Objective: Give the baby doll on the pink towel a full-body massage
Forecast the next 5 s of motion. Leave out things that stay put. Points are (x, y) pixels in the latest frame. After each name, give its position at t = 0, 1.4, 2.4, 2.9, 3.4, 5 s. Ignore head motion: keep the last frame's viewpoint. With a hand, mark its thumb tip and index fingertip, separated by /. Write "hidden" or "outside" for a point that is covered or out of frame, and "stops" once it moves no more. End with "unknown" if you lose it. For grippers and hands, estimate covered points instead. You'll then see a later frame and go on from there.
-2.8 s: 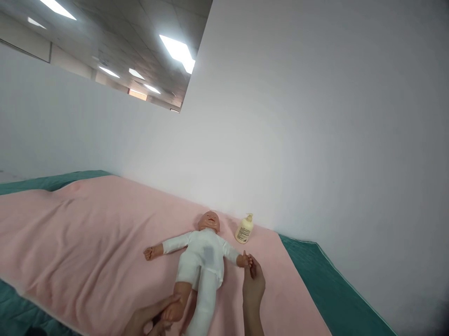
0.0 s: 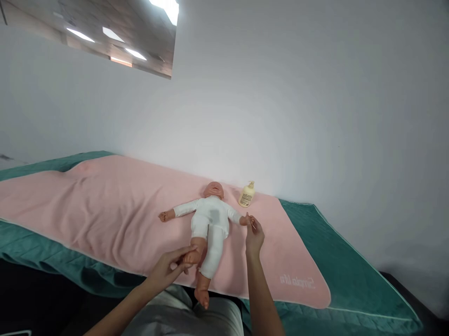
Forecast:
left hand: (190, 260)/(196, 246) (205, 224)/(206, 213) (179, 298)/(191, 282) (169, 240)/(170, 232) (167, 214)/(164, 214) (170, 211)/(164, 209)
right hand: (249, 219)/(250, 216) (218, 220)/(215, 213) (245, 247)/(256, 241) (198, 308)/(208, 279) (210, 303)/(206, 285) (225, 293)/(226, 274)

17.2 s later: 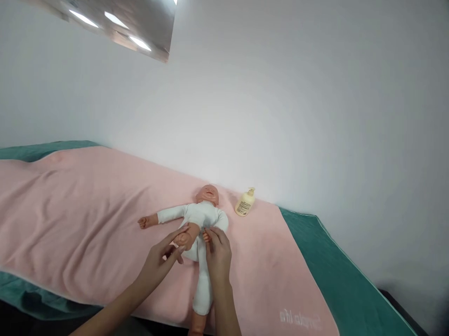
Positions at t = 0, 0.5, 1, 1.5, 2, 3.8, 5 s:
baby doll in white outfit: (202, 224) (201, 233) (200, 232) (201, 232) (203, 227) (200, 231) (198, 233)
left hand: (183, 245)/(186, 227) (155, 301)/(162, 273) outside/(159, 315) (153, 296)/(164, 276) (180, 256)/(184, 241) outside/(160, 305) unknown
right hand: (212, 237)/(206, 228) (250, 241)/(250, 238) (249, 245)/(246, 241) (234, 236)/(235, 229) (218, 237)/(216, 225) (245, 257)/(241, 254) unknown

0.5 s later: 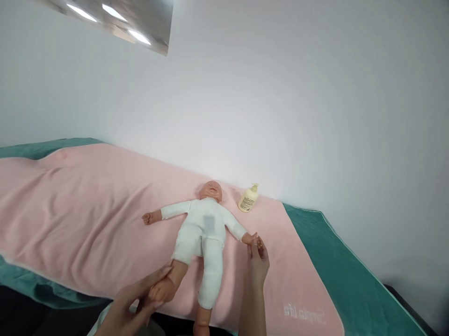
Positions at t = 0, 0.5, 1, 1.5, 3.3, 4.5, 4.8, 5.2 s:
left hand: (160, 295)/(166, 269) (152, 333)/(164, 309) (158, 290)/(168, 271) (184, 252)/(188, 237) (155, 334)/(165, 299) unknown
right hand: (254, 237)/(253, 234) (252, 241)/(250, 237) (238, 232)/(239, 225) (222, 233)/(220, 221) (249, 253)/(245, 250) unknown

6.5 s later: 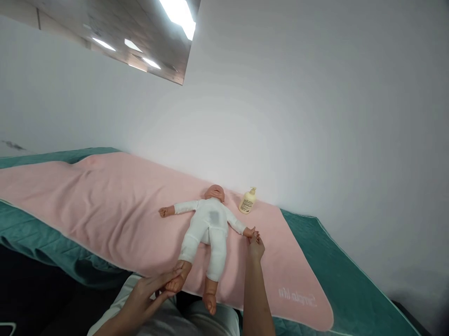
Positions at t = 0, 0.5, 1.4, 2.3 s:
left hand: (170, 291)/(180, 271) (169, 289)/(179, 273) (188, 273)/(196, 258) (186, 265)/(192, 253)

